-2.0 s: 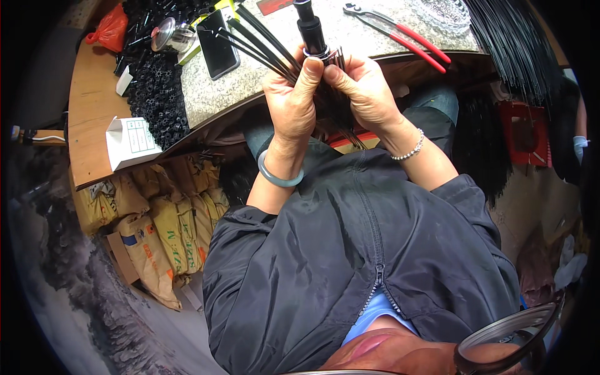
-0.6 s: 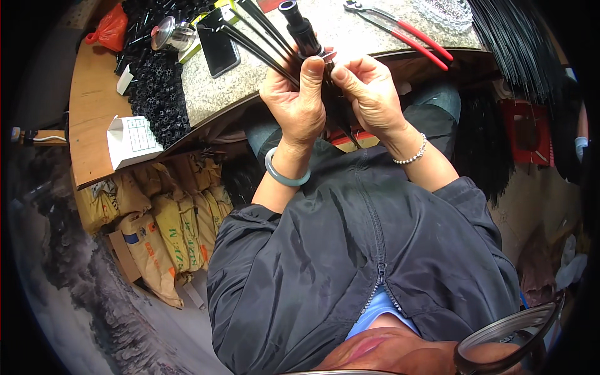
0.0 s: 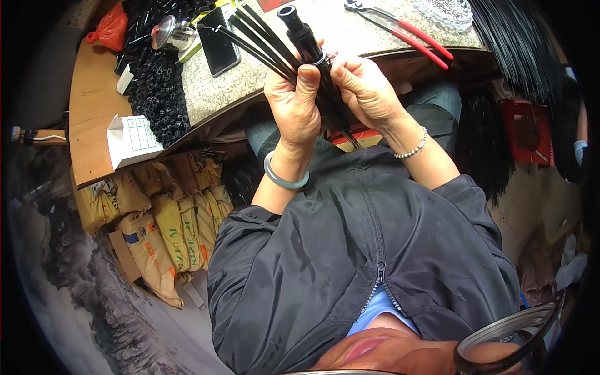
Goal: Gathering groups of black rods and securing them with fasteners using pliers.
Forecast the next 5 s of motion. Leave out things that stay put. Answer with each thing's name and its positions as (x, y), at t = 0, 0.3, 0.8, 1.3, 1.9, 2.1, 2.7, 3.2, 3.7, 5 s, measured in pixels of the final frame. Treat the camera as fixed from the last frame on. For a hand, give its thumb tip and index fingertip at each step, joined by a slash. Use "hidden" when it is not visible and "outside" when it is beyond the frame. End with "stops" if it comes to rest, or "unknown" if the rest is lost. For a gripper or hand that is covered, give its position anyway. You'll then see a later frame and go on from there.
bundle of black umbrella rods with tubular runner: (321, 75) (320, 74) (289, 71) (295, 84) (305, 85) (273, 85) (274, 69) (283, 81) (292, 82) (299, 78)
red-handled pliers: (397, 27) (397, 27) (397, 27) (397, 27) (397, 27) (388, 23) (381, 65) (378, 95) (378, 115) (377, 92)
left hand: (305, 72)/(301, 41) (300, 75)/(317, 46) (329, 62)/(336, 50) (338, 70)/(336, 60) (332, 66)/(336, 48) (306, 57)/(311, 44) (295, 48)/(295, 32) (313, 62)/(319, 49) (326, 74)/(331, 41) (325, 74)/(335, 44)
right hand: (336, 69)/(325, 74) (337, 68)/(327, 73) (310, 123)/(315, 104) (314, 91)/(322, 67) (353, 76)/(357, 93) (401, 42)/(412, 35) (414, 97)/(408, 64) (416, 139)/(436, 132) (421, 192)/(389, 151) (409, 112)/(394, 106)

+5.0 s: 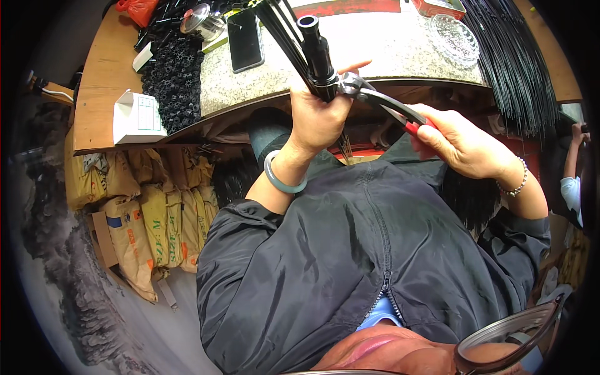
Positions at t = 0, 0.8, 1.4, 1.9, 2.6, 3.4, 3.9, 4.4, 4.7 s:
bundle of black umbrella rods with tubular runner: (324, 86) (326, 81) (343, 90) (301, 77) (316, 83) (320, 84) (335, 88) (321, 88) (319, 88)
red-handled pliers: (394, 109) (404, 55) (403, 48) (406, 80) (393, 135) (392, 124) (396, 116) (439, 30) (436, 33)
left hand: (349, 87)/(362, 63) (357, 71)/(359, 56) (368, 83)/(376, 71) (329, 59)/(336, 49) (351, 74)/(349, 50) (354, 78)/(359, 57) (365, 80)/(368, 61) (353, 76)/(358, 60) (352, 76)/(357, 60)
right hand: (417, 129)/(404, 124) (378, 110)/(371, 87) (362, 102)/(365, 78) (424, 111)/(422, 91) (414, 205)/(402, 166) (408, 167)/(397, 116) (404, 136)/(408, 152) (457, 42)/(459, 36) (458, 43)/(456, 36)

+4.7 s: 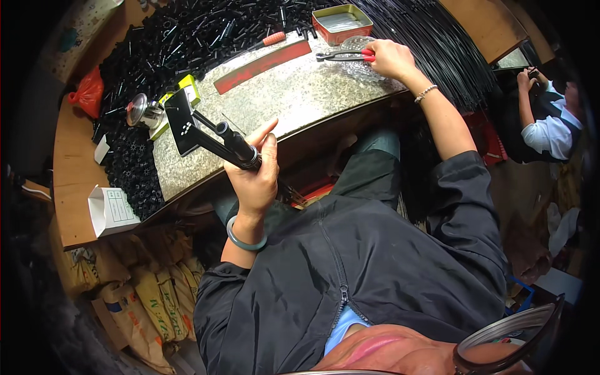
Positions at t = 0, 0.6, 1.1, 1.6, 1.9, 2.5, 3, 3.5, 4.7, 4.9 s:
bundle of black umbrella rods with tubular runner: (249, 159) (272, 153) (268, 160) (264, 160) (262, 158) (233, 155) (247, 153) (238, 154) (346, 181) (338, 174)
red-handled pliers: (352, 56) (298, 200) (306, 217) (305, 214) (293, 208) (286, 117) (313, 155) (309, 153) (324, 94) (324, 94)
left hand: (274, 139)/(275, 123) (296, 137)/(298, 119) (292, 141)/(290, 121) (286, 145)/(286, 125) (283, 144)/(283, 123) (254, 133)/(258, 118) (268, 134)/(269, 117) (260, 135)/(264, 114) (276, 173)/(322, 177) (223, 171)/(219, 166)
right hand: (375, 57)/(372, 51) (291, 157)/(290, 143) (280, 166)/(280, 157) (277, 158)/(278, 153) (274, 160)/(275, 153) (306, 153)/(285, 140) (332, 175)/(330, 172) (325, 170)/(333, 173) (419, 177)/(378, 175) (335, 168)/(324, 164)

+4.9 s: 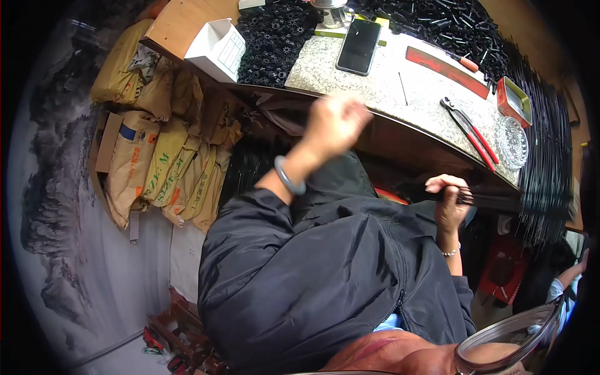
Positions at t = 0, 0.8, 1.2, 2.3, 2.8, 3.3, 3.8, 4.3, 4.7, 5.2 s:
bundle of black umbrella rods with tubular runner: (448, 196) (448, 161) (443, 158) (444, 155) (464, 157) (471, 160) (471, 161) (475, 159) (463, 167) (471, 142)
small black round notched cap: hidden hidden (496, 90) (497, 116) (492, 119) (499, 126) (499, 131) (492, 121) (484, 119) (493, 110)
left hand: (366, 112)/(362, 105) (346, 40)/(348, 24) (483, 79)/(497, 71) (490, 127)/(503, 106) (482, 133)/(495, 113) (491, 138)/(502, 118) (487, 139)/(501, 114) (486, 133)/(507, 113) (483, 142)/(497, 121) (496, 140)/(519, 97)
right hand: (452, 190)/(443, 180) (437, 166)/(439, 167) (433, 164)/(427, 159) (434, 160)/(428, 158) (461, 162)/(451, 140) (472, 149)/(461, 140) (472, 154)/(460, 141) (462, 143)/(465, 137) (467, 150)/(468, 143) (461, 146)/(438, 138)

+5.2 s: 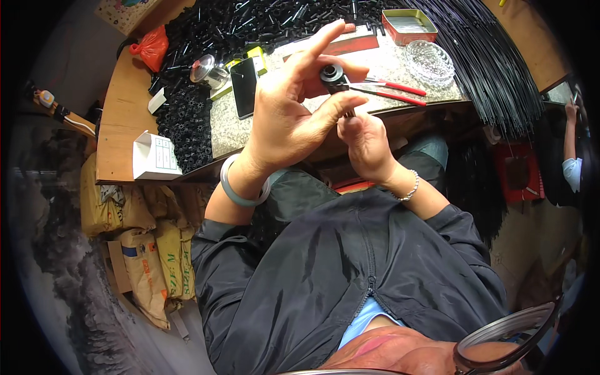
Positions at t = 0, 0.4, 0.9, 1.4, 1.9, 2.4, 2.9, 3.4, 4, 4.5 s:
bundle of black umbrella rods with tubular runner: (348, 112) (342, 109) (319, 127) (276, 129) (292, 119) (305, 108) (305, 123) (317, 127) (324, 128) (312, 123)
red-handled pliers: (385, 89) (385, 89) (385, 89) (370, 85) (385, 111) (382, 111) (366, 153) (380, 136) (378, 141) (392, 100)
small black round notched cap: (331, 74) (325, 85) (316, 114) (272, 120) (288, 109) (302, 97) (302, 111) (314, 117) (322, 117) (308, 114)
left hand: (358, 95)/(350, 34) (345, 84)/(339, 33) (340, 100)/(353, 92) (296, 98)/(308, 88) (303, 90)/(316, 84) (316, 82)/(330, 77) (323, 91)/(339, 88) (337, 99)/(351, 96) (343, 98)/(353, 92) (332, 93)/(341, 88)
right hand: (346, 122)/(334, 125) (332, 119)/(337, 115) (354, 129)/(362, 81) (378, 103)/(385, 91) (407, 133)/(398, 111) (409, 131)/(406, 109) (391, 213)/(381, 179) (410, 157)/(401, 131) (399, 164)/(380, 132) (396, 120)/(410, 121)

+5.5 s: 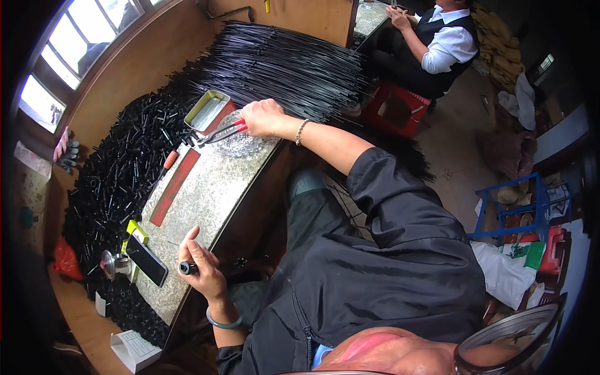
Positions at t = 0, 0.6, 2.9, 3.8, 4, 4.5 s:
bundle of black umbrella rods with tubular runner: (194, 270) (217, 255) (197, 268) (194, 266) (193, 265) (184, 265)
red-handled pliers: (223, 132) (216, 178) (177, 212) (228, 241) (229, 239) (221, 238)
small black round notched cap: (187, 268) (212, 251) (189, 262) (186, 260) (186, 260) (175, 258)
left hand: (189, 242)/(195, 229) (217, 229)/(219, 219) (191, 244)/(181, 224) (183, 242)/(189, 224) (179, 241)/(186, 225) (172, 240)/(181, 223)
right hand: (250, 125)/(250, 121) (216, 174)/(220, 166) (209, 244)/(205, 237) (251, 249)/(248, 239) (250, 249)/(258, 241) (243, 247)/(238, 240)

